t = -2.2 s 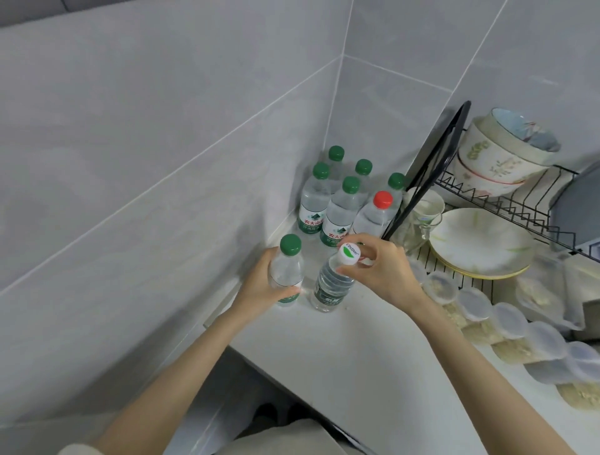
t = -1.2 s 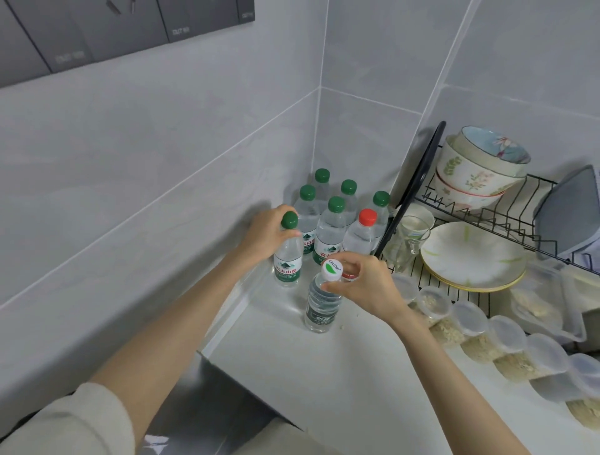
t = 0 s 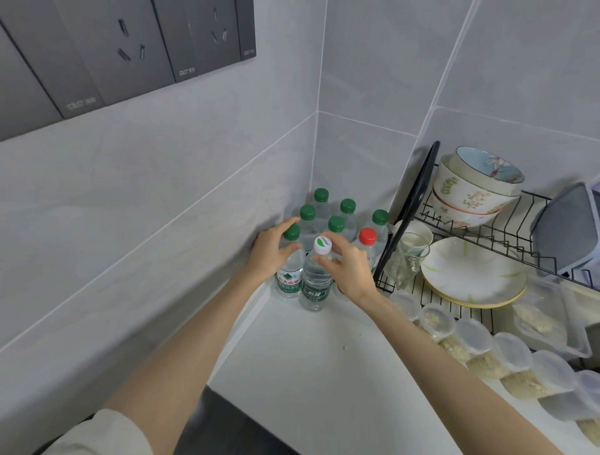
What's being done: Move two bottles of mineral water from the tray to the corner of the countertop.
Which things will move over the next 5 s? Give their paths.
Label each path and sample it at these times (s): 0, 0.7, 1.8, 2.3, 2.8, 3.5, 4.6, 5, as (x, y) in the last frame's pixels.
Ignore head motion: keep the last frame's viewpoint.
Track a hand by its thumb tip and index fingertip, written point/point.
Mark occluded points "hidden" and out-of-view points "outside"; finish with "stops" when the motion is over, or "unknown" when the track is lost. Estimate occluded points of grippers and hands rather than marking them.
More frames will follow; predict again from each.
left hand: (301, 246)/(297, 216) (287, 249)/(285, 224) outside outside unknown
right hand: (315, 258)/(318, 239) (368, 264)/(370, 239) outside unknown

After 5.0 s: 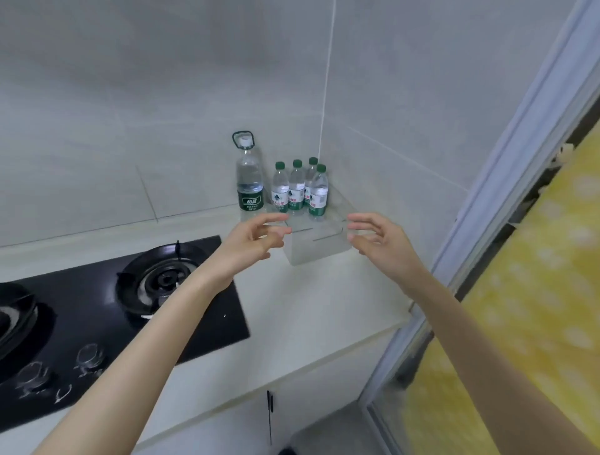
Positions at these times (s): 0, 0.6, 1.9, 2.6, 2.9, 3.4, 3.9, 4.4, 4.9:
small green-capped water bottle: (319, 191) (319, 191) (315, 196) (279, 164) (258, 183) (239, 194) (233, 190) (209, 168) (114, 233)
small green-capped water bottle: (280, 188) (280, 188) (280, 188) (280, 188) (280, 188) (280, 188) (282, 173) (264, 139) (196, 198)
left hand: (282, 231)/(291, 215) (294, 206)/(288, 195) (294, 212)/(279, 199) (293, 178)/(275, 156) (278, 184)/(253, 168) (261, 190)/(235, 179) (255, 188)/(229, 173) (240, 170)/(204, 153) (176, 227)/(103, 214)
right hand: (348, 234)/(346, 217) (330, 181)/(327, 170) (312, 175)/(313, 165) (283, 127)/(282, 109) (279, 147)/(274, 132) (277, 170)/(277, 160) (278, 152)/(277, 141) (260, 107)/(257, 84) (179, 160)/(158, 130)

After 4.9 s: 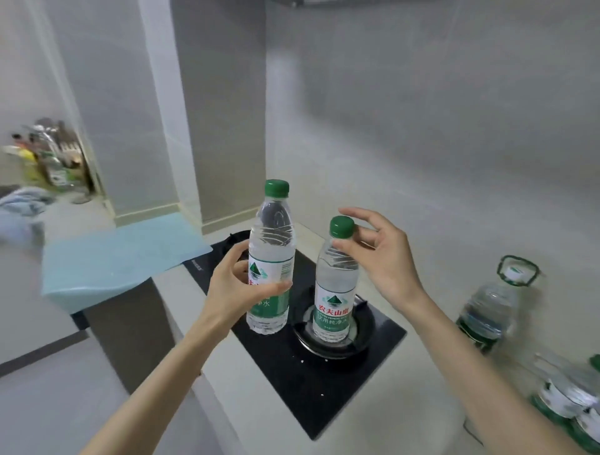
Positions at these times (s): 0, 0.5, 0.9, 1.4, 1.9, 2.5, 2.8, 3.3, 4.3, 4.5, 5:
small green-capped water bottle: (271, 258) outside outside outside outside outside outside outside outside outside outside
small green-capped water bottle: (336, 281) (30, 286) outside outside outside outside outside outside outside outside outside
left hand: (289, 288)/(264, 243) outside outside outside outside outside outside outside outside outside outside
right hand: (333, 243)/(338, 211) (16, 240)/(13, 203) outside outside outside outside outside outside outside outside outside

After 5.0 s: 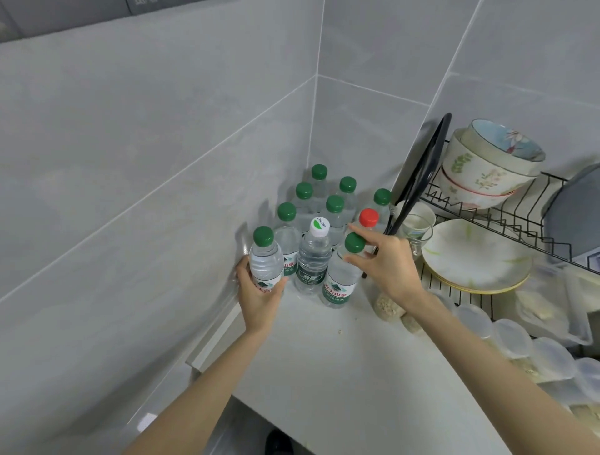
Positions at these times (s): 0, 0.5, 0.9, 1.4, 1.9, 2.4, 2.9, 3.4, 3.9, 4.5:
left hand: (289, 281)/(257, 255) (288, 282)/(259, 256) (283, 286)/(263, 263) (337, 330)/(307, 283) outside/(482, 408) unknown
right hand: (344, 257)/(351, 221) (347, 255)/(348, 229) (366, 258)/(372, 217) (488, 335)/(470, 277) outside unknown

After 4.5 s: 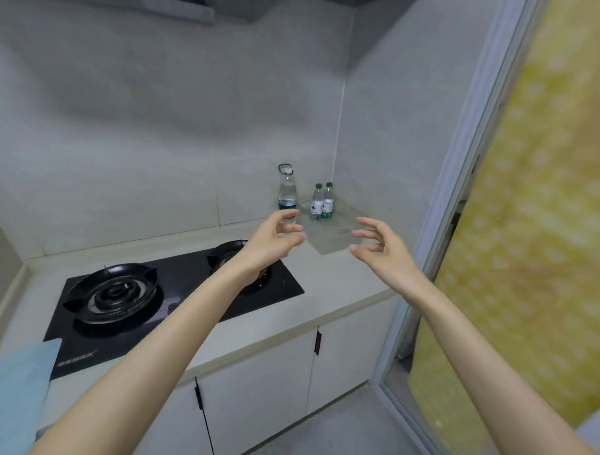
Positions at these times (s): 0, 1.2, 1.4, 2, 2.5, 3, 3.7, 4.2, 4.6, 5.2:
small green-capped water bottle: (317, 203) (317, 203) (317, 203) (317, 203) (318, 199) (323, 188) (337, 182) (315, 228) (235, 323) hidden
small green-capped water bottle: (328, 202) (328, 202) (328, 202) (328, 202) (327, 202) (337, 191) (349, 180) (329, 214) (272, 281) outside
left hand: (303, 233)/(300, 210) (329, 176)/(323, 169) (326, 179)/(320, 173) (322, 189)/(313, 184) (323, 190)/(320, 182) (327, 174)/(321, 166) (341, 161)/(333, 147) (320, 196)/(306, 178) (243, 273)/(209, 248) unknown
right hand: (350, 244)/(356, 217) (353, 181)/(353, 171) (347, 179)/(346, 170) (330, 188)/(330, 180) (327, 189)/(328, 183) (337, 176)/(337, 167) (350, 157)/(350, 146) (328, 187)/(327, 170) (269, 246)/(256, 224) unknown

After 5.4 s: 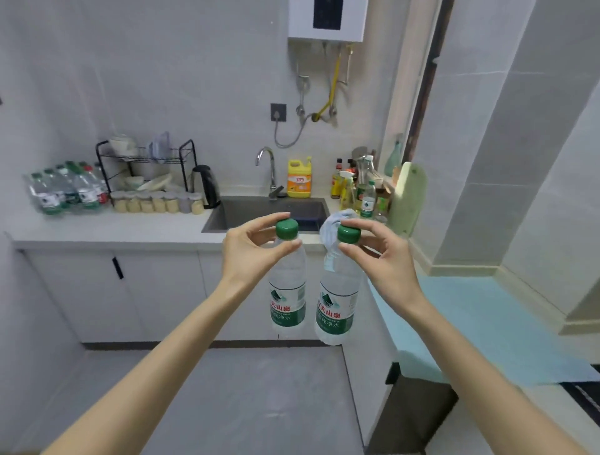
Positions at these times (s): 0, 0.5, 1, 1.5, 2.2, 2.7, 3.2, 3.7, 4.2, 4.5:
small green-capped water bottle: (287, 279) (186, 229) (96, 222) (43, 194) (43, 185) (47, 189) (49, 189) stops
small green-capped water bottle: (339, 286) (233, 222) (135, 209) (75, 184) (63, 175) (60, 180) (61, 184) (64, 187) stops
left hand: (300, 242)/(289, 213) (189, 198)/(174, 176) (94, 195)/(77, 180) (45, 172)/(29, 157) (47, 169)/(35, 159) (49, 176)/(41, 170) (52, 180)/(47, 173) (54, 180)/(49, 174) (44, 167)/(38, 159) (43, 159)/(39, 150)
right hand: (340, 246)/(340, 223) (224, 195)/(218, 177) (124, 185)/(119, 171) (66, 164)/(62, 153) (55, 165)/(47, 155) (58, 175)/(50, 162) (60, 179)/(53, 169) (62, 181)/(59, 175) (65, 169)/(62, 159) (69, 157)/(70, 151)

